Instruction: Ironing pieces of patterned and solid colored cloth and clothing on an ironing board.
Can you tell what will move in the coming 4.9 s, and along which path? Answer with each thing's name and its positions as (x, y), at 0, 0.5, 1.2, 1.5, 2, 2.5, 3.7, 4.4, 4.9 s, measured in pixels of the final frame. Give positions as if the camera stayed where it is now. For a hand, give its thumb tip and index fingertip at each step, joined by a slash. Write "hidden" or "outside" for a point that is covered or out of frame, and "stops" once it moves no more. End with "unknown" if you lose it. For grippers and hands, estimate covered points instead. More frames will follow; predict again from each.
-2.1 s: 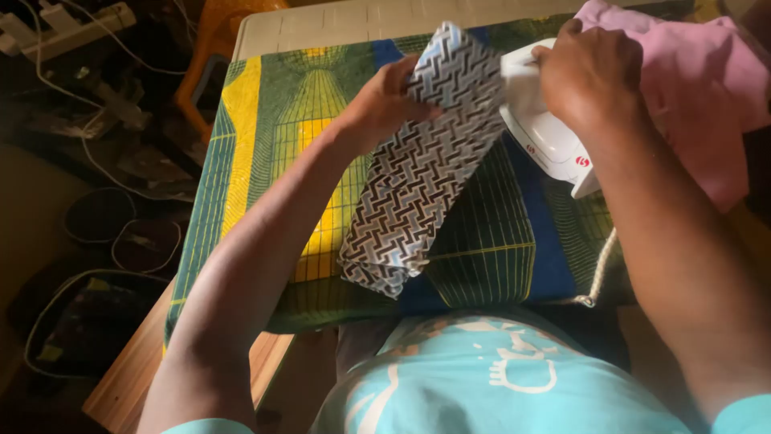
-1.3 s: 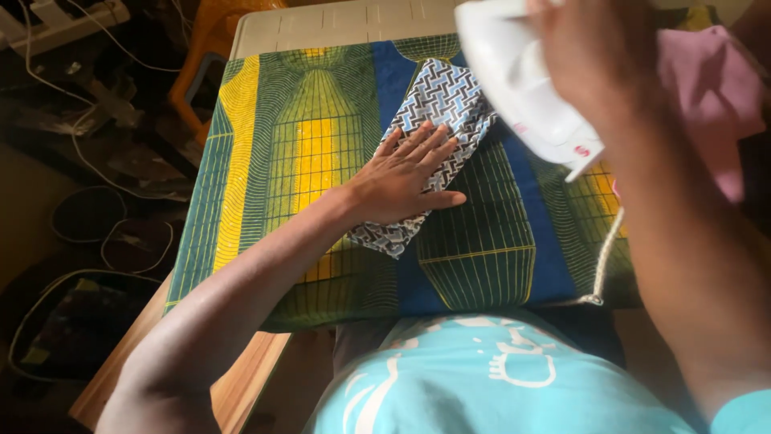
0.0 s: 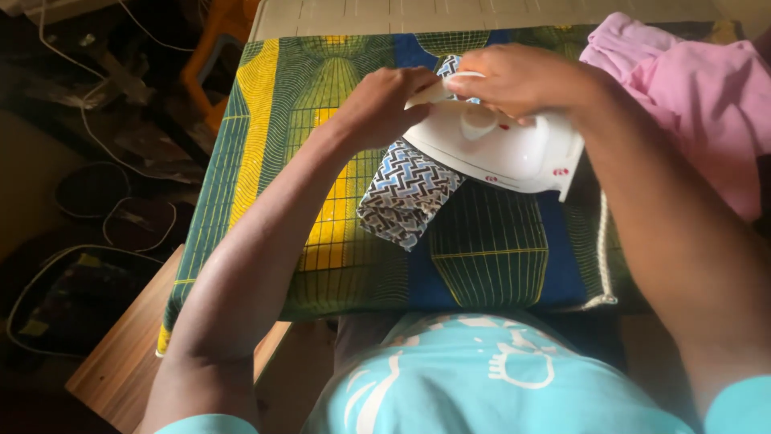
folded blue, black and white patterned cloth: (424, 163) (424, 163) (424, 163) (424, 163) (453, 149) (452, 116) (415, 154) stops
white electric iron: (500, 139) (518, 150) (524, 156) (586, 147) (600, 141) (600, 141) (618, 100) (543, 127) (487, 140)
left hand: (433, 110)/(436, 86) (445, 126)/(454, 99) (395, 87)/(386, 102) (427, 155)/(383, 158) (424, 191)/(389, 173) (385, 106)/(401, 99) (470, 153)/(465, 102) (467, 149)/(429, 85) (415, 128)/(401, 103)
right hand: (451, 83)/(471, 95) (469, 100)/(486, 111) (488, 108)/(506, 100) (588, 75)/(608, 74) (471, 85)/(425, 79) (520, 66)/(497, 67) (637, 64)/(639, 2) (531, 61)/(529, 53) (470, 70)/(470, 79)

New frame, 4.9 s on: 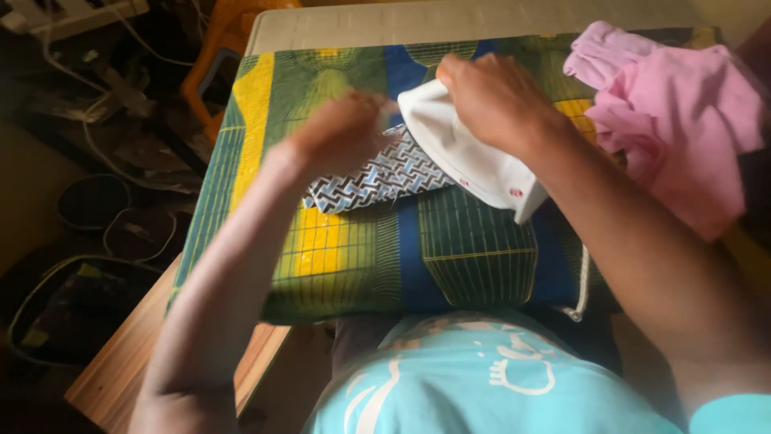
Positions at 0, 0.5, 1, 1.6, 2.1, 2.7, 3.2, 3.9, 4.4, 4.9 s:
white electric iron: (472, 147) (466, 150) (481, 158) (453, 170) (438, 189) (405, 197) (456, 203) (464, 164) (458, 164) (447, 144)
left hand: (401, 135)/(388, 111) (393, 207)/(357, 142) (392, 206)/(361, 141) (346, 148)/(333, 114) (305, 163)/(313, 145) (287, 129)/(294, 105) (370, 24)/(377, 42) (361, 140)/(359, 156) (359, 136)/(358, 150) (377, 162)/(365, 161)
right hand: (453, 80)/(454, 88) (446, 85)/(446, 92) (455, 86)/(460, 94) (417, 98)/(413, 95) (390, 137)/(389, 127) (354, 147)/(358, 141) (412, 171)/(392, 169) (418, 111)/(409, 109) (413, 110)/(408, 105) (410, 77)/(426, 94)

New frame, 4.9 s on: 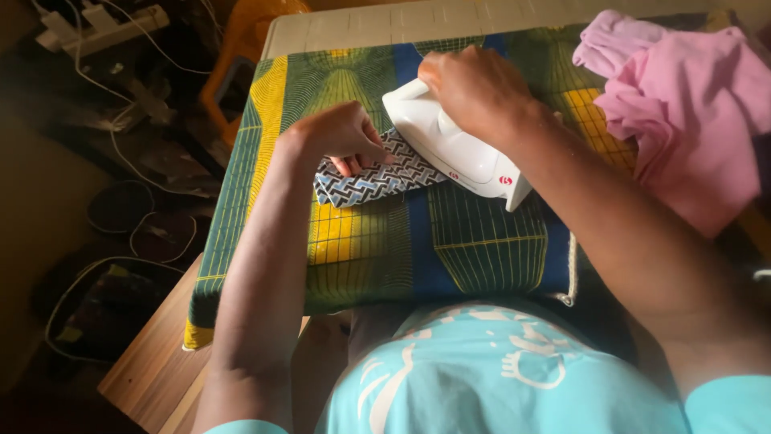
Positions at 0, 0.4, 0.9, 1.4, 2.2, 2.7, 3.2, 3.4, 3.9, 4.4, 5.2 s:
white electric iron: (460, 142) (506, 156) (489, 153) (484, 151) (489, 168) (491, 168) (486, 173) (485, 173) (486, 169) (478, 155) (473, 154)
left hand: (389, 161)/(377, 160) (398, 159)/(379, 152) (425, 111)/(452, 49) (442, 104)/(447, 68) (460, 117)/(451, 76) (457, 111)/(458, 74) (448, 109)/(438, 84) (453, 108)/(446, 81) (444, 112)/(444, 85) (431, 109)/(427, 80) (436, 93)/(435, 65)
right hand: (423, 76)/(439, 92) (479, 83)/(484, 89) (463, 93)/(447, 85) (444, 83)/(438, 90) (466, 107)/(447, 99) (464, 104)/(451, 98) (454, 102)/(437, 106) (473, 108)/(439, 106) (467, 107)/(443, 107) (458, 91)/(428, 95) (457, 84)/(432, 75)

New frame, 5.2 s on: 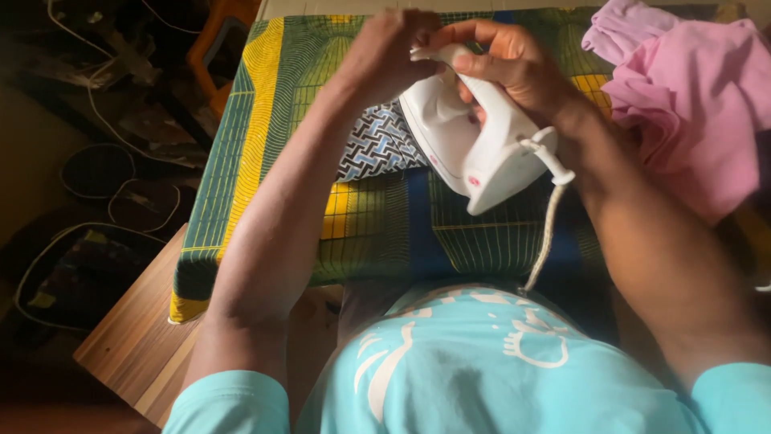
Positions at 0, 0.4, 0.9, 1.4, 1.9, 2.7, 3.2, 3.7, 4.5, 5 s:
white electric iron: (472, 133) (431, 154) (439, 161) (446, 156) (452, 160) (468, 143) (483, 137) (489, 143) (481, 130) (507, 116)
left hand: (437, 69)/(438, 39) (380, 104)/(385, 72) (384, 111)/(386, 87) (388, 111)/(398, 79) (399, 111)/(411, 82) (430, 86)/(426, 61) (441, 78)/(441, 45) (446, 85)/(450, 58) (439, 59)/(441, 42) (451, 76)/(475, 13)
right hand: (462, 56)/(436, 46) (411, 90)/(385, 82) (418, 96)/(390, 88) (431, 96)/(399, 88) (435, 100)/(406, 93) (443, 69)/(427, 45) (460, 63)/(442, 39) (468, 80)/(444, 61) (456, 66)/(446, 52) (486, 48)/(481, 29)

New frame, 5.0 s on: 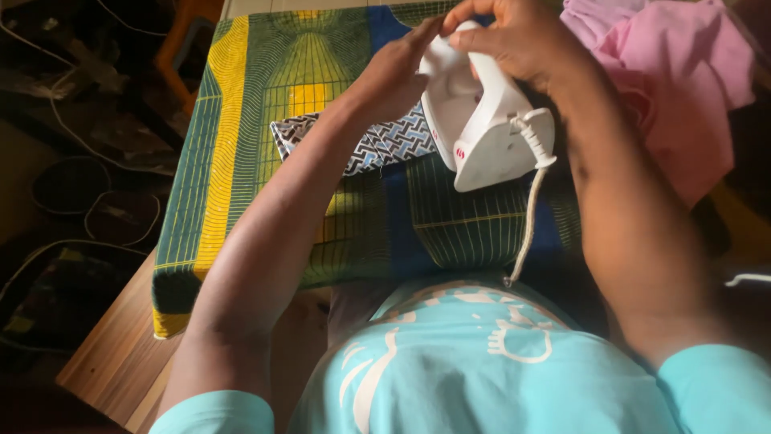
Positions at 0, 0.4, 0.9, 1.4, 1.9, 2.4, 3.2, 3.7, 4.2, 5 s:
white electric iron: (482, 115) (483, 118) (484, 111) (493, 103) (510, 102) (485, 108) (490, 136) (499, 136) (505, 125) (503, 125)
left hand: (424, 77)/(443, 14) (411, 81)/(455, 29) (422, 104)/(423, 67) (423, 115)/(425, 95) (427, 117)/(429, 94) (446, 96)/(458, 5) (461, 106)/(458, 25) (458, 105)/(463, 26) (432, 96)/(472, 40) (437, 108)/(443, 25)
right hand: (456, 48)/(450, 29) (456, 62)/(446, 52) (457, 52)/(444, 44) (482, 30)/(473, 25) (503, 19)/(495, 25) (470, 20)/(476, 18) (477, 72)/(447, 54) (491, 82)/(463, 54) (508, 72)/(473, 50) (488, 56)/(469, 34)

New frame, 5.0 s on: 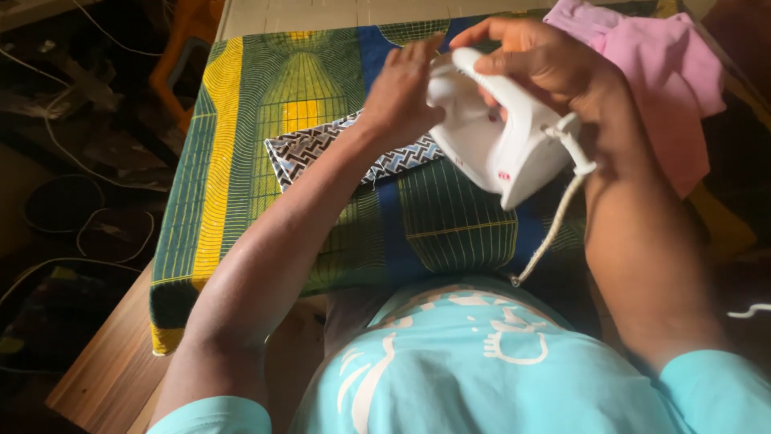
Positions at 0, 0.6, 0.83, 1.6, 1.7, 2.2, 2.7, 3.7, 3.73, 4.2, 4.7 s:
white electric iron: (498, 130) (476, 142) (463, 130) (466, 156) (451, 170) (447, 161) (472, 135) (555, 82) (557, 84) (548, 87) (548, 87)
left hand: (433, 114)/(437, 33) (406, 78)/(420, 69) (398, 77)/(415, 59) (408, 113)/(419, 83) (392, 123)/(405, 101) (384, 126)/(397, 92) (401, 102)/(411, 70) (396, 133)/(358, 117) (394, 134)/(359, 118) (368, 139)/(356, 122) (373, 141)/(345, 126)
right hand: (481, 63)/(463, 42) (461, 83)/(442, 71) (446, 65)/(432, 55) (459, 97)/(435, 90) (453, 101)/(427, 93) (435, 106)/(411, 100) (446, 74)/(433, 61) (529, 32)/(526, 28) (520, 33)/(516, 27) (384, 181)/(371, 154) (379, 169)/(379, 164)

